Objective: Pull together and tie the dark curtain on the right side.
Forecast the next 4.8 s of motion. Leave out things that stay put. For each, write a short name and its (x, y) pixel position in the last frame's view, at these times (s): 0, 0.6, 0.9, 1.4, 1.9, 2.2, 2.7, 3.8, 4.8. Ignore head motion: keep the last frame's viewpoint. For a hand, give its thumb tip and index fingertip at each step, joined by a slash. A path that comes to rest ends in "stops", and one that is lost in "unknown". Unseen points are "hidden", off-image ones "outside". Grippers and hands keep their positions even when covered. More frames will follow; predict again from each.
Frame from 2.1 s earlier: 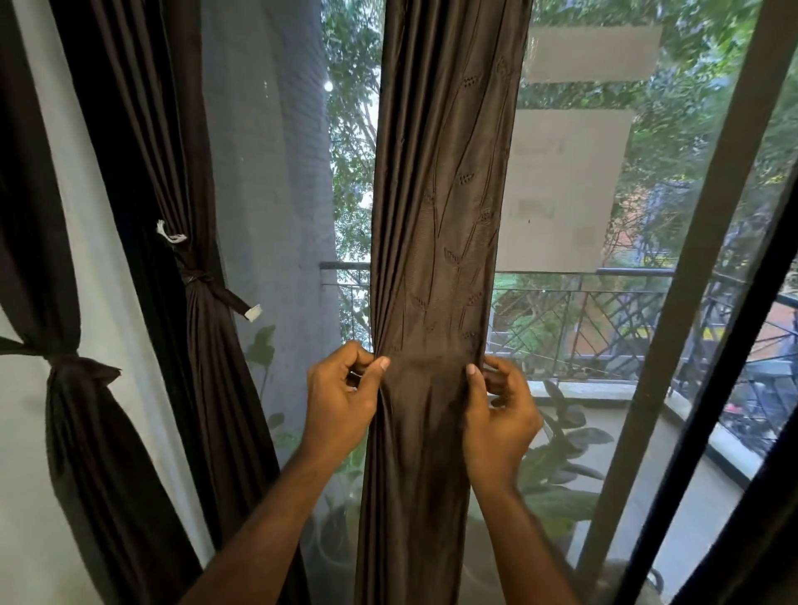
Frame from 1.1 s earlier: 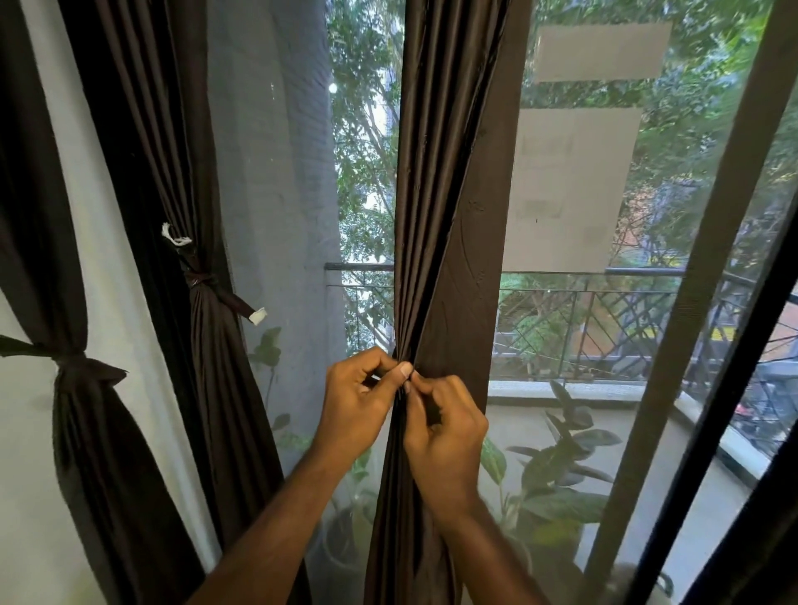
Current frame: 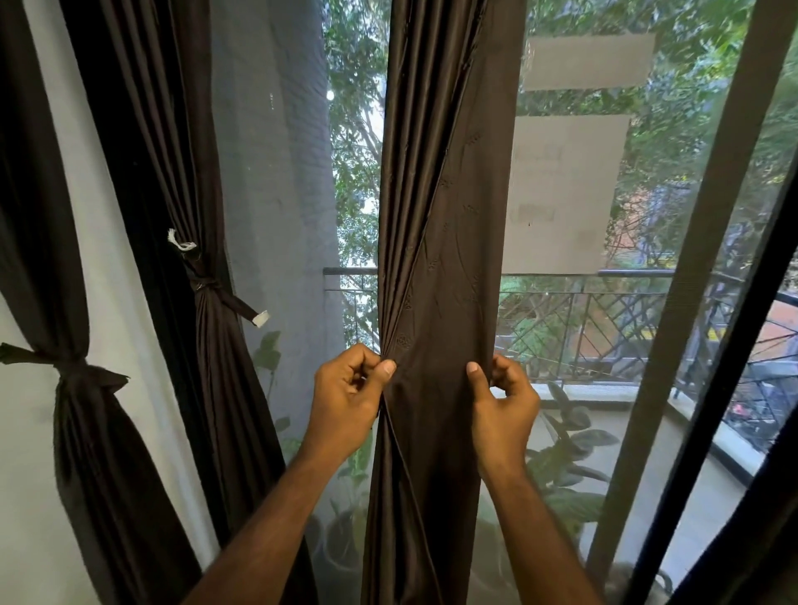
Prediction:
dark brown curtain: (439, 293) (418, 292) (417, 293) (414, 299) (396, 301) (390, 298) (399, 295) (393, 296) (386, 291)
left hand: (387, 361)/(380, 383) (399, 360)/(400, 379) (401, 362)/(399, 380) (401, 367)/(397, 389) (372, 366)/(351, 388) (368, 369)/(345, 391) (355, 354)/(348, 375) (390, 369)/(375, 389) (369, 358)/(345, 372)
right hand: (474, 364)/(481, 358) (417, 392)/(407, 385) (416, 391)/(408, 377) (400, 409)/(391, 381) (443, 380)/(445, 361) (421, 368)/(426, 348) (437, 390)/(439, 382) (381, 399)/(370, 398) (447, 374)/(442, 364)

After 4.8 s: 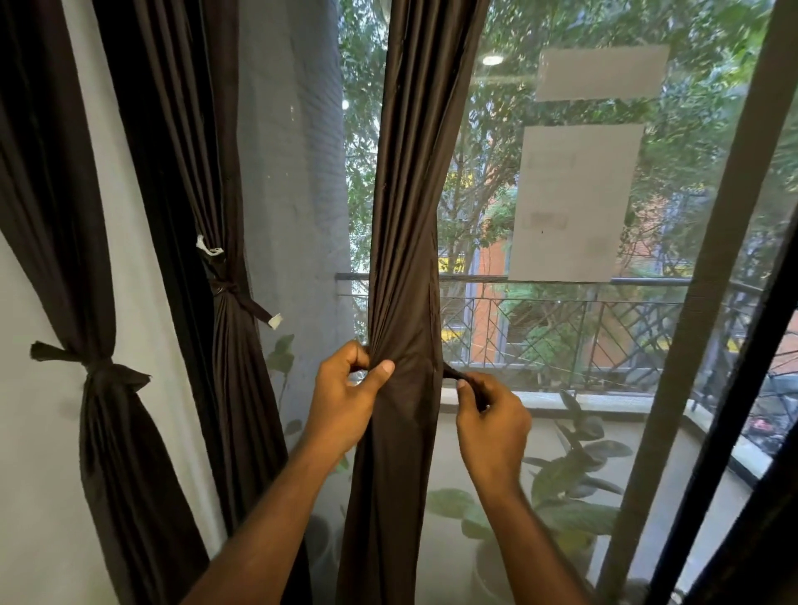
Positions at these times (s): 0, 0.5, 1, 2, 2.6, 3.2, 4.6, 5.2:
dark brown curtain: (404, 299) (424, 304) (419, 302) (458, 308) (468, 312) (454, 316) (457, 313) (461, 315)
left hand: (387, 364)/(364, 378) (414, 378)/(414, 386) (372, 392)/(381, 359) (423, 399)/(439, 400) (437, 419)/(446, 436) (403, 394)/(410, 409) (447, 401)/(430, 411) (455, 399)/(449, 384)
right hand: (462, 382)/(458, 371) (395, 401)/(411, 384) (402, 397)/(410, 387) (455, 397)/(427, 413) (453, 389)/(434, 396) (433, 413)/(418, 411) (451, 405)/(442, 389) (453, 400)/(443, 401)

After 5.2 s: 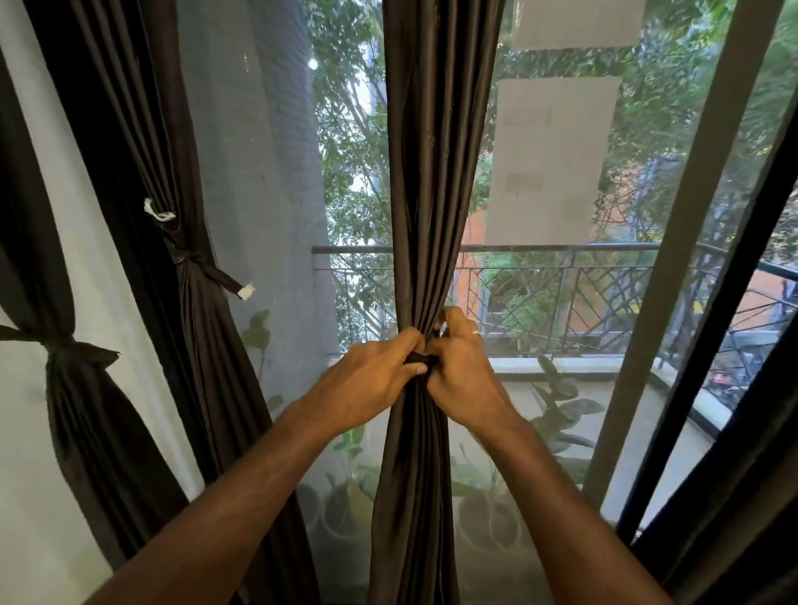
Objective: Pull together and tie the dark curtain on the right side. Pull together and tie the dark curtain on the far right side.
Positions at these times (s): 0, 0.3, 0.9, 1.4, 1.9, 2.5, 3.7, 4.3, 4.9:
dark brown curtain: (424, 272) (411, 272) (425, 266) (429, 265) (440, 252) (420, 290) hidden hidden hidden
dark brown curtain: (736, 499) (736, 499) (736, 499) (736, 499) (736, 499) (736, 499) (736, 499) (736, 499) outside
left hand: (424, 361)/(418, 346) (407, 336)/(390, 359) (421, 382)/(426, 343) (407, 318)/(421, 333) (400, 244)/(393, 269) (391, 310)/(379, 306) outside outside outside
right hand: (424, 363)/(414, 364) (430, 345)/(441, 375) (424, 349)/(409, 369) (426, 347)/(426, 385) (422, 336)/(443, 375) (421, 356)/(442, 384) outside outside outside

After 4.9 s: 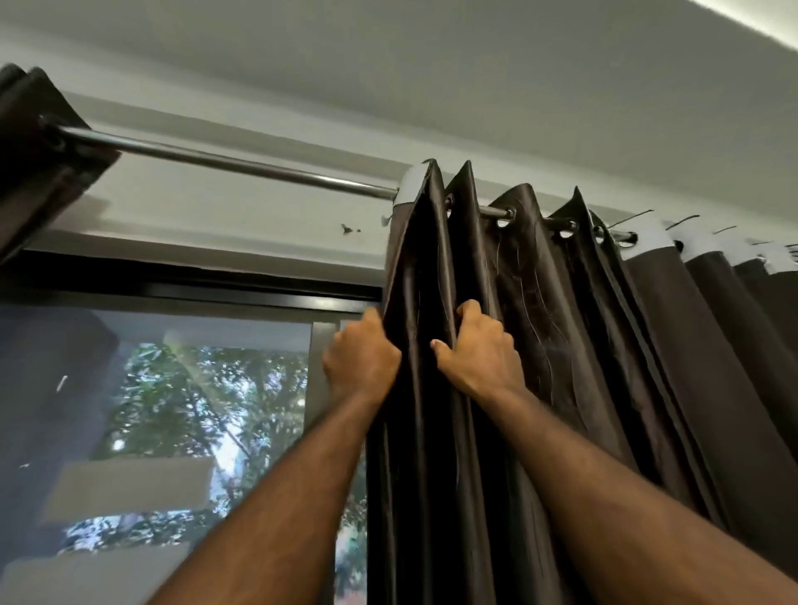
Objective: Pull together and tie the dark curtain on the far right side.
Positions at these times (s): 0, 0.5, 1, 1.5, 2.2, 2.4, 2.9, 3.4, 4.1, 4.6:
dark brown curtain: (499, 462) (430, 452) (418, 450) (435, 456) (414, 460) (414, 457) (349, 472) (387, 461) (325, 473) (318, 479)
left hand: (381, 338)/(374, 329) (284, 331)/(272, 346) (270, 332)/(269, 340) (330, 317)/(318, 319) (290, 330)/(274, 333) (299, 332)/(288, 336) (289, 321)/(286, 342) (304, 333)/(285, 351) (314, 328)/(294, 336) (273, 337)/(266, 353)
right hand: (436, 341)/(460, 316) (410, 326)/(417, 308) (291, 323)/(284, 318) (406, 301)/(437, 288) (429, 320)/(469, 306) (439, 323)/(448, 316) (293, 306)/(281, 310) (437, 311)/(455, 306) (313, 291)/(319, 315) (374, 328)/(381, 325)

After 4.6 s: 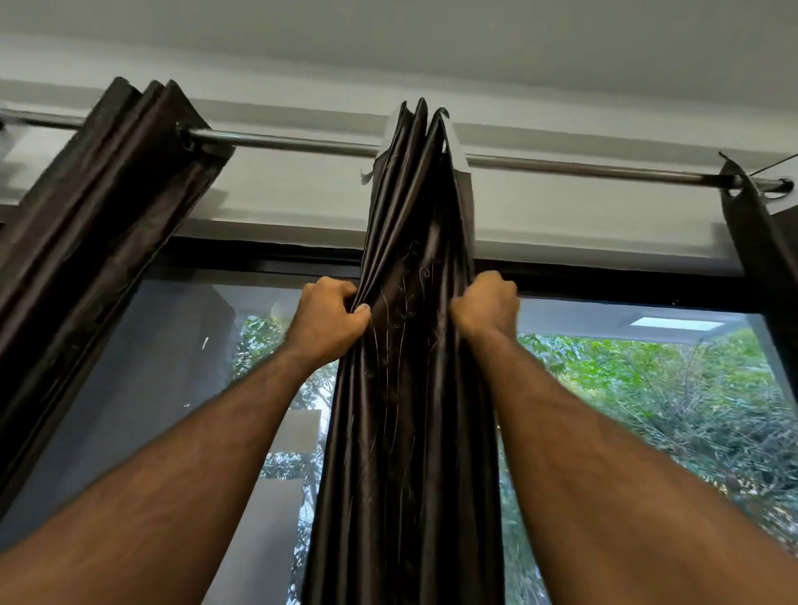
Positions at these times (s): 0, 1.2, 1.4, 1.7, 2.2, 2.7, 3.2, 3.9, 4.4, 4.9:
dark brown curtain: (411, 437) outside outside outside outside outside outside outside outside outside
left hand: (368, 304)/(362, 319) outside outside outside outside outside outside outside outside outside
right hand: (462, 297)/(469, 294) outside outside outside outside outside outside outside outside outside

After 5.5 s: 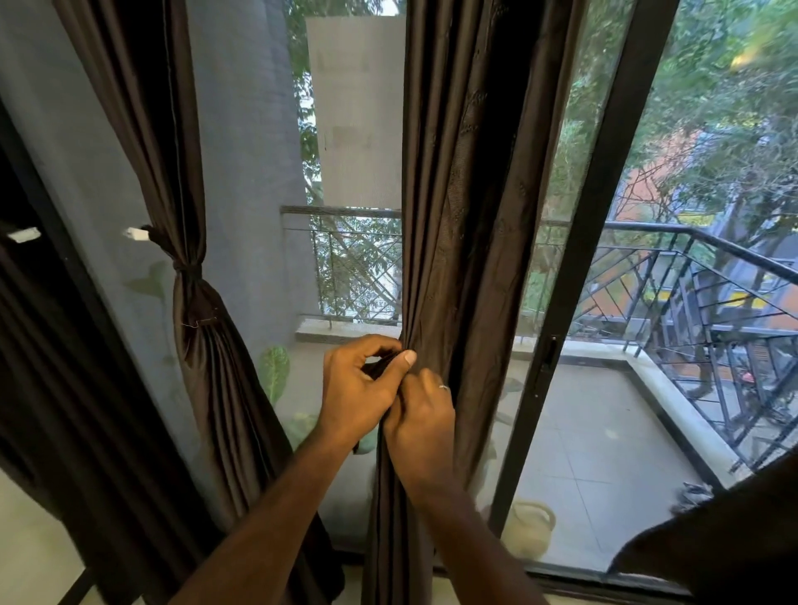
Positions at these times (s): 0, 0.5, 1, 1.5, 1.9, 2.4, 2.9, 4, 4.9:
dark brown curtain: (461, 274) (439, 275) (424, 271) (413, 268) (417, 272) (428, 276) (404, 277) (407, 274) (400, 275)
left hand: (408, 351)/(405, 352) (382, 342)/(377, 350) (341, 332)/(338, 338) (335, 333)/(332, 336) (379, 350)/(377, 351) (383, 358)/(388, 354) (363, 355)/(362, 354) (381, 355)/(376, 365) (377, 352)/(364, 368)
right hand: (402, 387)/(397, 386) (457, 373)/(477, 353) (492, 369)/(494, 373) (467, 381)/(467, 391) (400, 394)/(391, 380) (387, 392)/(378, 387) (448, 357)/(460, 341) (398, 387)/(399, 343) (368, 407)/(359, 380)

